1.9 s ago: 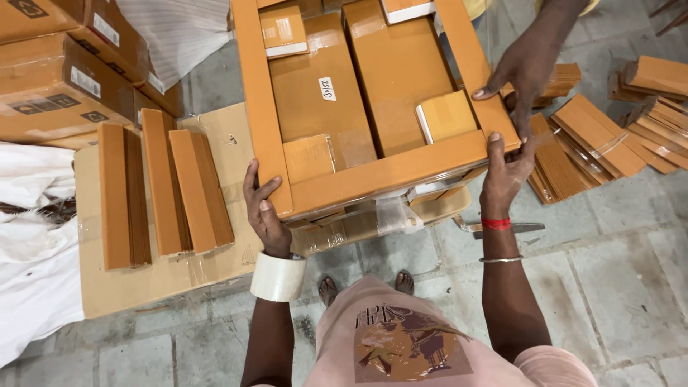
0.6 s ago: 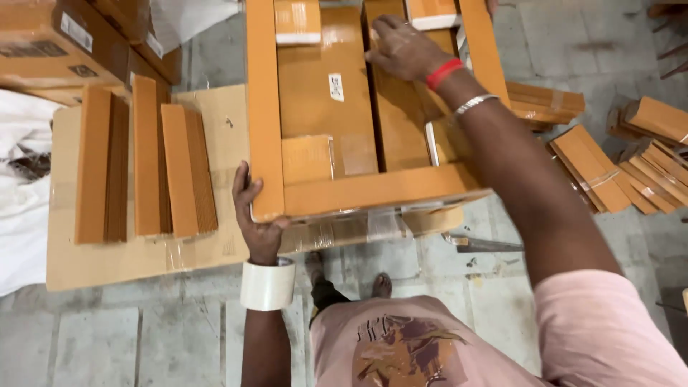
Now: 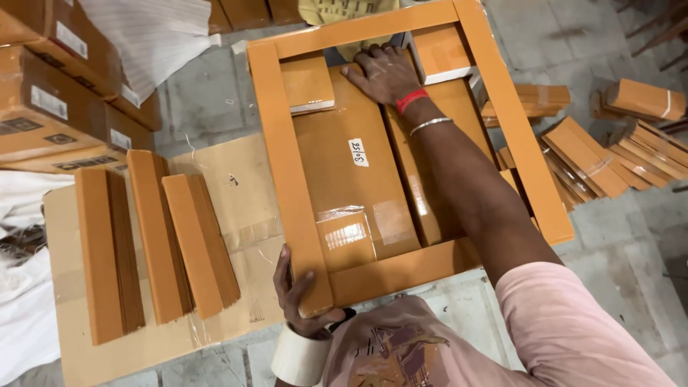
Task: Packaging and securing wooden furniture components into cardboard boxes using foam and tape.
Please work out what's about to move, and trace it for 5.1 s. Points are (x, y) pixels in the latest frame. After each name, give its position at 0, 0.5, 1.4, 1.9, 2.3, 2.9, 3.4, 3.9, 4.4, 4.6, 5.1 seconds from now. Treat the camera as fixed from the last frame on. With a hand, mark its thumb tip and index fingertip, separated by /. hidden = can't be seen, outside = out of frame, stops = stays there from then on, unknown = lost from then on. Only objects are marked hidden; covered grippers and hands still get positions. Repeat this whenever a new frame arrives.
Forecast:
roll of clear packing tape: (301, 356) (307, 356) (330, 375) (330, 368) (324, 372) (224, 192) (288, 120) (423, 169) (443, 247) (435, 242) (417, 243)
left hand: (344, 316)/(309, 268) (347, 309)/(312, 266) (302, 295)/(305, 263) (302, 289)/(309, 258) (310, 289)/(301, 249) (271, 105)/(254, 78) (362, 52)/(353, 24) (411, 184)/(418, 168) (441, 263)/(420, 229) (421, 245)/(417, 239) (352, 236)/(331, 218)
right hand: (345, 71)/(361, 58) (350, 75)/(359, 60) (538, 224)/(542, 191) (542, 215)/(543, 182) (548, 213)/(549, 180) (544, 220)/(540, 187) (499, 219)/(539, 189) (418, 219)/(455, 177) (521, 207)/(435, 207) (513, 195)/(435, 202) (442, 264)/(432, 240)

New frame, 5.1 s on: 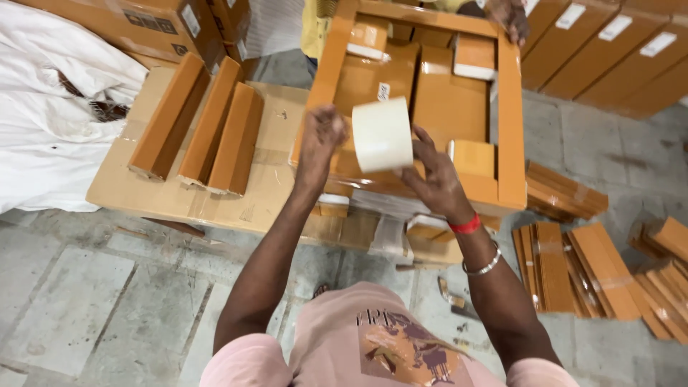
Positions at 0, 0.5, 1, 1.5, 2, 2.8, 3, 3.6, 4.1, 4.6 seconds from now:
roll of clear packing tape: (382, 135) (358, 160) (336, 177) (344, 158) (412, 165) (508, 231) (505, 239) (481, 241) (479, 240) (481, 233)
left hand: (337, 118)/(330, 105) (357, 206)/(320, 131) (329, 198)/(298, 143) (349, 185)/(347, 169) (398, 201)/(403, 178) (474, 224)/(480, 220) (478, 233)/(483, 214) (447, 240)/(456, 224) (453, 241)/(456, 233) (452, 239)/(459, 231)
right hand: (396, 165)/(394, 139) (383, 185)/(379, 167) (356, 201)/(351, 182) (345, 192)/(350, 177) (386, 217)/(397, 194) (472, 232)/(498, 220) (465, 240)/(490, 229) (439, 252)/(467, 234) (437, 250)/(461, 235) (444, 245)/(473, 230)

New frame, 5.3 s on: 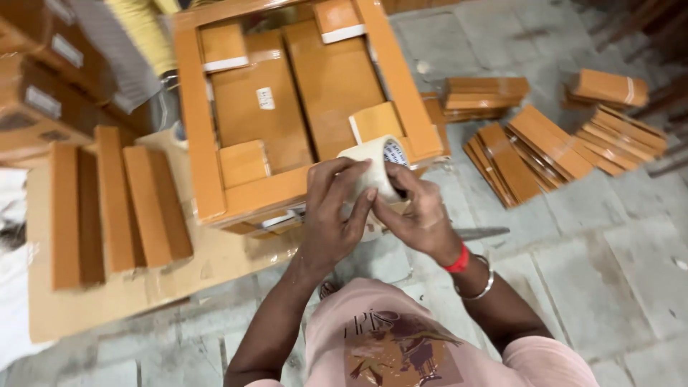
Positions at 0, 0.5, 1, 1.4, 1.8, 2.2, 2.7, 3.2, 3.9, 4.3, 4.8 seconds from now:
roll of clear packing tape: (375, 169) (343, 168) (315, 182) (310, 167) (277, 180) (283, 173) (291, 170) (289, 159) (448, 103) (443, 111) (451, 115)
left hand: (370, 190)/(358, 162) (334, 175)/(326, 169) (302, 175)/(293, 171) (169, 171)/(174, 180) (192, 199)/(199, 205) (239, 194)/(243, 197) (276, 214)/(240, 182) (257, 220)/(202, 155) (222, 222)/(175, 165) (221, 230)/(172, 169) (244, 213)/(186, 165)
right hand: (372, 199)/(373, 165) (342, 187)/(343, 159) (320, 168)/(313, 152) (323, 159)/(294, 140) (266, 171)/(253, 159) (269, 162)/(258, 146) (276, 157)/(271, 128) (282, 153)/(280, 144) (441, 107)/(435, 101) (443, 112)/(432, 106) (448, 113)/(435, 106)

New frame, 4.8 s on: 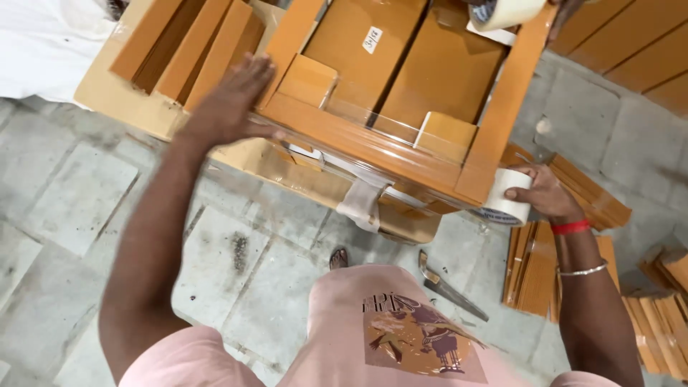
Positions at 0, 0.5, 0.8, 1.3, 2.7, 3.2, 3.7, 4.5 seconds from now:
roll of clear packing tape: (505, 198) (482, 174) (501, 174) (478, 200) (486, 241) (433, 213) (386, 188) (366, 209)
left hand: (281, 135)/(268, 60) (485, 222)/(454, 141) (519, 171)/(522, 145) (482, 160)/(476, 156) (332, 61)/(293, 36) (311, 31)/(308, 18) (374, 176)/(367, 163) (403, 195)/(409, 187)
right hand: (505, 194)/(499, 180) (483, 166)/(477, 155) (490, 151)/(480, 147) (481, 176)/(470, 178) (490, 226)/(479, 222) unknown

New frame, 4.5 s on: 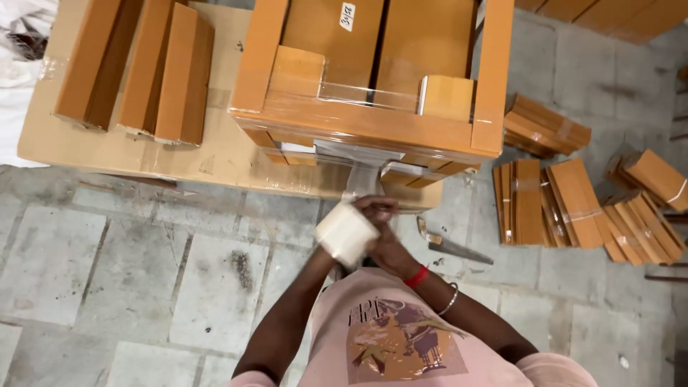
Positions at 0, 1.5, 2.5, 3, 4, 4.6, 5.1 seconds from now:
foam-wrapped furniture package with orange cardboard guards: (376, 70) (462, 66) (354, 84) (327, 79) (352, 75) stops
roll of clear packing tape: (346, 233) (254, 194) (265, 257) (230, 233) (152, 159) (98, 163) (200, 79)
orange cardboard edge protector strip: (145, 62) (145, 62) (145, 62) (145, 62) (57, 11) outside outside
left hand: (382, 212)/(385, 201) (349, 128)/(321, 76) (278, 188)/(291, 191) (270, 183)/(280, 182) (180, 118)/(152, 109) (136, 70)/(129, 64) (273, 9)/(254, 25)
right hand: (365, 248)/(370, 207) (494, 163)/(514, 163) (276, 142)/(271, 118) (233, 131)/(228, 111) (282, 155)/(289, 132) (297, 157)/(307, 136) (271, 162)/(277, 141)

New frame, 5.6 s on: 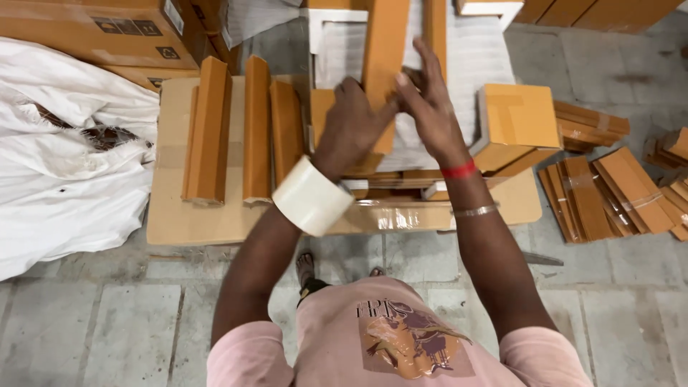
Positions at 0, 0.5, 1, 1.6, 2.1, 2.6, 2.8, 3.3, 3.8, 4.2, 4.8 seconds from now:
roll of clear packing tape: (313, 197) (218, 165) (266, 69) (278, 83) (211, 220) (246, 234) (246, 233) (247, 233) (226, 234) (221, 274) (256, 238)
orange cardboard edge protector strip: (384, 59) (322, 79) (326, 89) (330, 82) (308, 95) (306, 98) (312, 98) (313, 99) (335, 112) (327, 95) (303, 108)
left hand: (400, 99)/(360, 93) (274, 63)/(276, 58) outside (308, 15)/(312, 5) (292, 155)/(292, 121) (329, 157)/(294, 129) (328, 159)/(295, 128) (334, 159)/(299, 129) (313, 165)/(294, 129) (250, 185)/(243, 180) (279, 180)/(246, 160)
right hand: (398, 81)/(421, 41) (325, 91)/(345, 43) (294, 102)/(311, 62) (298, 95)/(313, 52) (297, 85)/(309, 58) (301, 81)/(310, 70) (311, 81)/(323, 85) (299, 83)/(309, 63) (308, 89)/(321, 87) (324, 97)/(322, 63) (272, 131)/(273, 107)

